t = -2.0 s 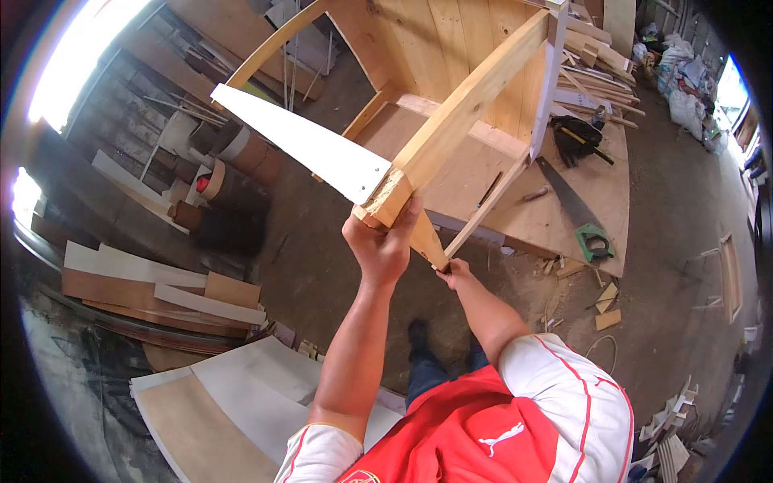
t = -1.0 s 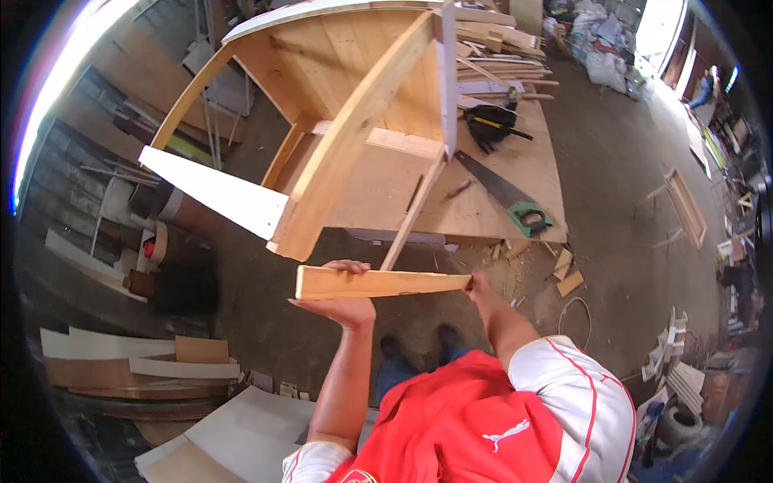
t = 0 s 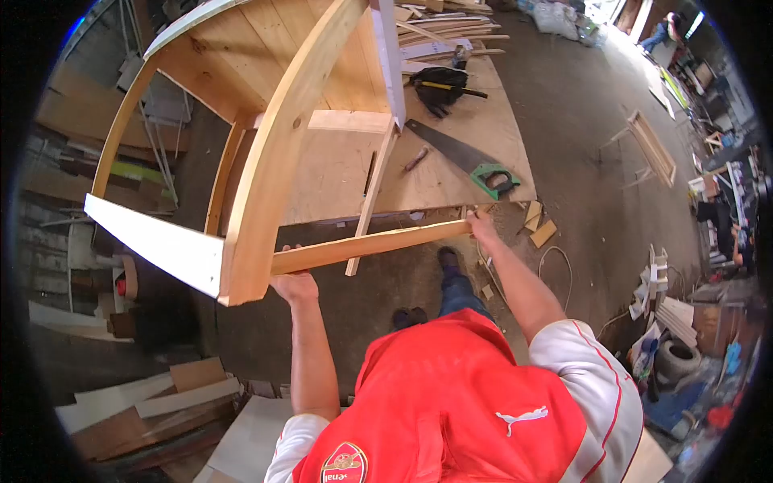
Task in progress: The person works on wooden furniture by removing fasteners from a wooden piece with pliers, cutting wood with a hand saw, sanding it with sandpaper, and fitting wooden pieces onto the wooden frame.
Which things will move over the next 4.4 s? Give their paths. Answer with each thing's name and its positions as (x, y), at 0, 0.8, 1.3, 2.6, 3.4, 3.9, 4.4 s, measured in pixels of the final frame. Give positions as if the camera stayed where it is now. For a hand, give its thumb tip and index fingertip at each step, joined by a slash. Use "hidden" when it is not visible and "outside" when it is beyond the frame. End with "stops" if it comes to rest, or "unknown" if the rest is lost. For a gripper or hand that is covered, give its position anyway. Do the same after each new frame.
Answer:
tapered wooden piece: (368, 245) (394, 216) (420, 286) (425, 328) (392, 345) (399, 345) (409, 351)
small metal pliers: (415, 159) (411, 156) (426, 222) (460, 276) (451, 298) (453, 316) (451, 301)
left hand: (252, 271)/(266, 252) (353, 184)/(370, 196) (377, 268)/(418, 246) (417, 321)/(431, 298) (436, 333)/(421, 314) (442, 332)/(429, 312) (440, 344)/(428, 322)
right hand: (467, 214)/(467, 217) (410, 162)/(406, 159) (412, 229)/(416, 239) (477, 286)/(465, 267) (464, 310)/(448, 304) (468, 324)/(453, 316) (465, 312)/(456, 301)

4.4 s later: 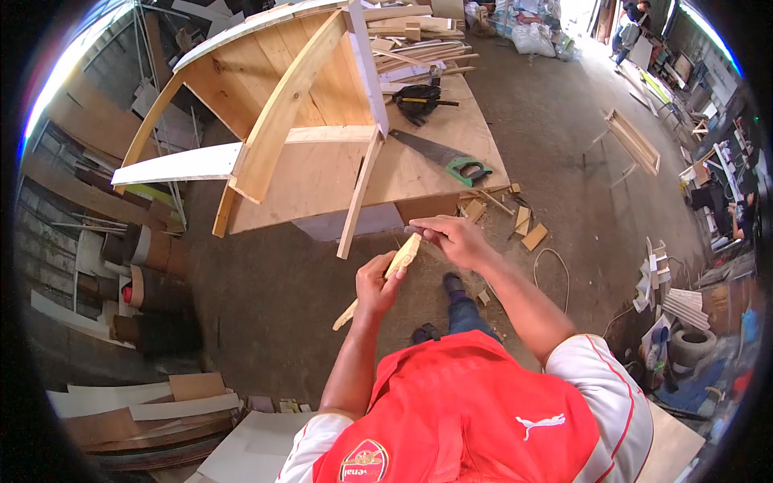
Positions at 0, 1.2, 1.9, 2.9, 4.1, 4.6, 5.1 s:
tapered wooden piece: (380, 280) (455, 165) (459, 144) (435, 159) (420, 125) (423, 131) (423, 131)
small metal pliers: (414, 229) (496, 189) (441, 103) (429, 136) hidden hidden hidden
left hand: (407, 268)/(397, 255) (425, 124)/(436, 123) (431, 107)/(437, 109) (408, 138)/(413, 149) (443, 124)/(436, 125) (493, 110)/(490, 114) (503, 99)/(501, 104)
right hand: (425, 232)/(416, 224) (492, 187)/(488, 178) (451, 94)/(444, 87) (453, 140)/(446, 128) (446, 118)/(441, 112) (500, 110)/(492, 107) (515, 97)/(507, 92)

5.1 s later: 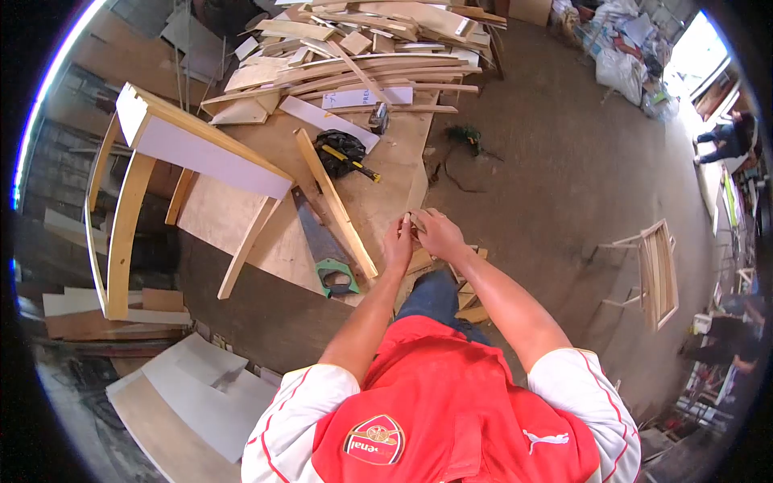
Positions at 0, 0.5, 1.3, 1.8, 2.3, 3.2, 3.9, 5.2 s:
long pale wooden plank: (294, 29) (294, 29) (294, 29) (294, 29) (294, 29) (331, 37) (345, 18) (403, 236)
left hand: (406, 218)/(410, 216) (411, 147)/(408, 148) (381, 86)/(369, 88) (364, 74)/(360, 82) (357, 86)/(350, 89) (353, 90)/(345, 95) (352, 70)/(341, 76) (433, 206)/(430, 209)
right hand: (416, 229)/(414, 212) (437, 158)/(434, 139) (432, 61)/(430, 53) (408, 50)/(404, 47) (346, 43)/(351, 41) (384, 55)/(386, 51) (399, 17)/(385, 34) (487, 177)/(451, 173)

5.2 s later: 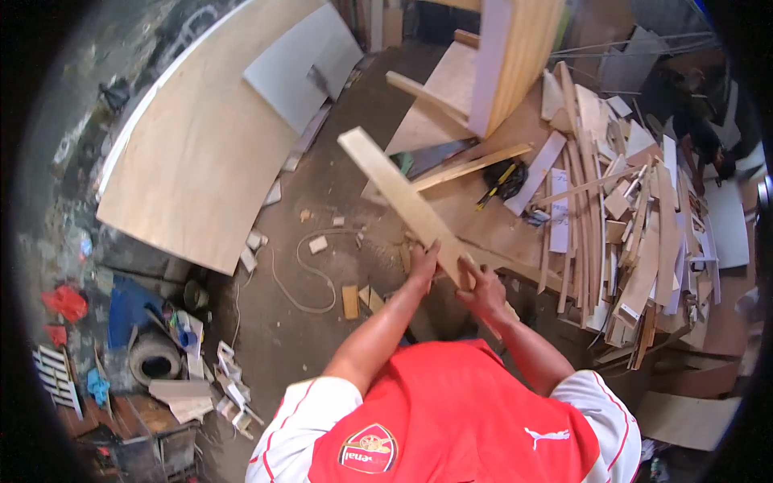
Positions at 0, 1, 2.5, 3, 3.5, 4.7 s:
long pale wooden plank: (417, 211) (347, 118) (414, 36) (434, 34) (427, 34) (443, 34)
left hand: (440, 239)/(439, 241) (351, 149)/(355, 151) (354, 58)/(353, 64) (381, 45)/(379, 50) (404, 39)/(403, 43) (457, 33)/(470, 29)
right hand: (461, 294)/(467, 258) (345, 167)/(361, 143) (393, 60)/(410, 53) (405, 67)/(425, 60) (395, 56)/(409, 53) (443, 39)/(459, 35)

